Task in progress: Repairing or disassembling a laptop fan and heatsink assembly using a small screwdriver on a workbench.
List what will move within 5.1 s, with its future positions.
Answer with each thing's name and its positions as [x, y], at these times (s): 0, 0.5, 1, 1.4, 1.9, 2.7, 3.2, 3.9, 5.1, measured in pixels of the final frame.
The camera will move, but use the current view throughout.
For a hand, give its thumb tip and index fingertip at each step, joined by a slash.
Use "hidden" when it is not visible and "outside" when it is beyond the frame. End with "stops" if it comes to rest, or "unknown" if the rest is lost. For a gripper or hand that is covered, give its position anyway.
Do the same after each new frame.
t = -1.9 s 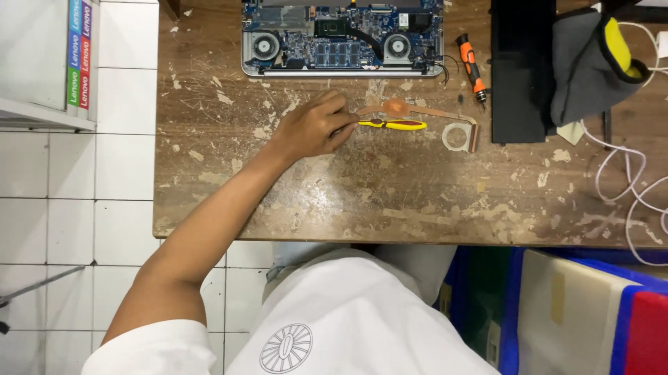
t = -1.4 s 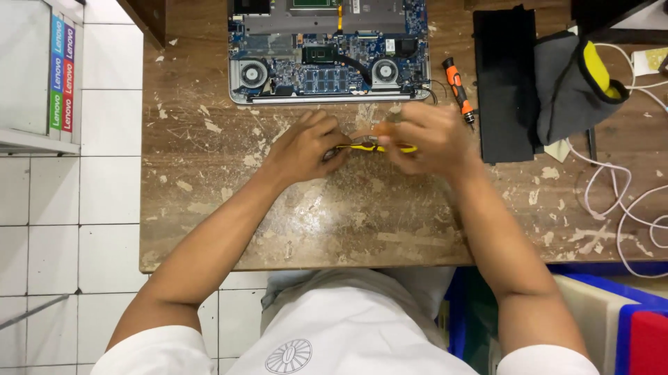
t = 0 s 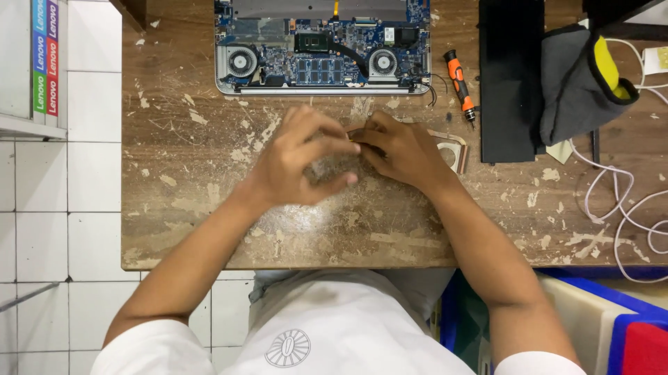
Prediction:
copper laptop heatsink assembly: [386, 130] [386, 130] [386, 130] [386, 130] [386, 130] [382, 125] [364, 125] [356, 135] [345, 137]
yellow toothbrush: [374, 148] [363, 147] [362, 147] [363, 147] [366, 143] [371, 136] [379, 135] [379, 127] [370, 131]
left hand: [357, 186]/[352, 159] outside outside outside [363, 169]/[350, 157] [331, 157]/[337, 128] [314, 155]/[323, 134] [322, 150]/[323, 133] [327, 149]/[328, 129]
right hand: [357, 147]/[360, 145] [356, 151]/[357, 147] [357, 150]/[356, 148] [357, 151]/[356, 147] [361, 148]/[364, 142] [365, 139]/[370, 134] [374, 138]/[382, 133] [372, 129]/[379, 127] [364, 136]/[369, 134]

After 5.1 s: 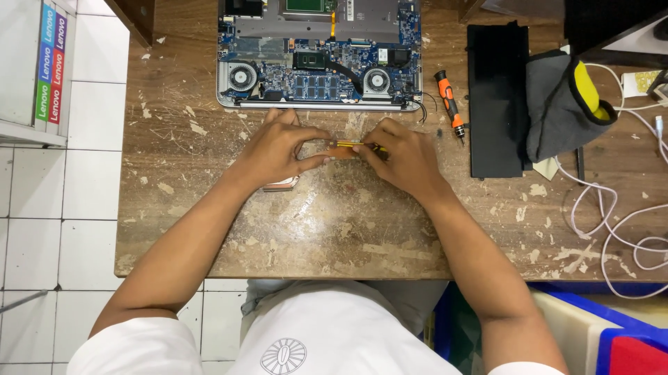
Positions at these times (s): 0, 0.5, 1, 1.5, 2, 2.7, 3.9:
left hand: [325, 161]/[326, 142] [323, 160]/[324, 140] [322, 158]/[323, 140] [322, 157]/[324, 141] [318, 156]/[325, 141] [313, 155]/[324, 139] [311, 156]/[325, 138]

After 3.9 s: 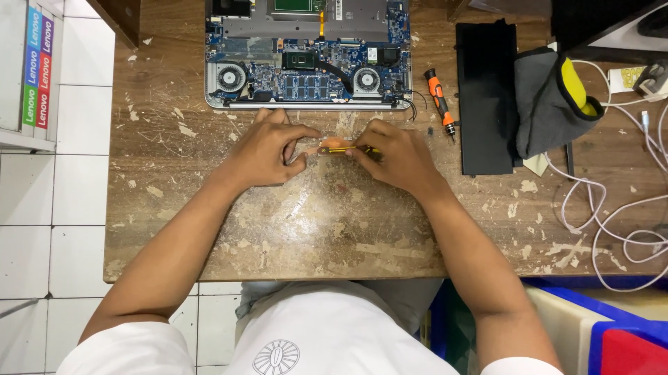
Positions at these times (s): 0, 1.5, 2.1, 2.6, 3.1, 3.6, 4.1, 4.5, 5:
left hand: [301, 156]/[315, 138] [307, 156]/[315, 138] [306, 159]/[306, 150] [304, 161]/[301, 155] [303, 161]/[302, 155] [304, 162]/[302, 155] [304, 161]/[298, 155] [311, 161]/[315, 141] [311, 162]/[314, 146]
right hand: [350, 152]/[357, 150] [355, 145]/[362, 144] [358, 140]/[365, 139] [352, 147]/[360, 147] [349, 151]/[356, 151] [351, 149]/[356, 148] [357, 151]/[365, 151] stops

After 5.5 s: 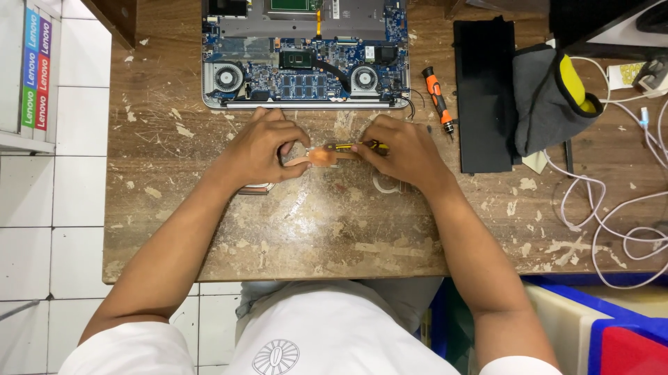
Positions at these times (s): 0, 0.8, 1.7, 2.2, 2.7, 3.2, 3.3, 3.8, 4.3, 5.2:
copper laptop heatsink assembly: [323, 157] [311, 155] [310, 156] [312, 152] [313, 155] [317, 164] [323, 167] [342, 156] stops
yellow toothbrush: [364, 147] [362, 145] [360, 149] [362, 144] [363, 140] [360, 150] [358, 152] [355, 140] [362, 130] [352, 130]
left hand: [304, 168]/[303, 152] [295, 168]/[292, 151] [296, 169]/[294, 150] [297, 166]/[299, 148] [297, 170]/[300, 148] [305, 177]/[312, 153] [307, 179]/[314, 157] [317, 160]/[333, 136] [324, 148]/[339, 124] [325, 150]/[338, 123]
right hand: [356, 148]/[363, 146] [356, 148]/[362, 145] [355, 153]/[363, 150] [357, 147]/[364, 145] [357, 145]/[366, 143] [351, 155]/[360, 151] [349, 157]/[357, 153] [348, 144]/[357, 142] [357, 133]/[363, 130] [343, 146]/[339, 142]

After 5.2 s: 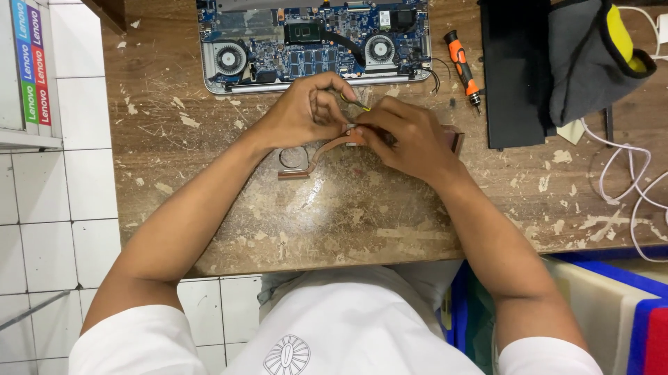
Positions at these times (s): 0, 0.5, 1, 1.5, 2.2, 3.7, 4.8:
left hand: [341, 133]/[353, 103] [341, 131]/[353, 100] [343, 137]/[352, 108] [342, 138]/[341, 115] [340, 138]/[335, 115] [333, 133]/[345, 116] [337, 137]/[345, 117]
right hand: [361, 129]/[356, 124] [363, 127]/[357, 126] [358, 134]/[361, 132] [358, 137]/[366, 137] [358, 140]/[366, 141] [390, 135]/[381, 130] [387, 135]/[381, 133]

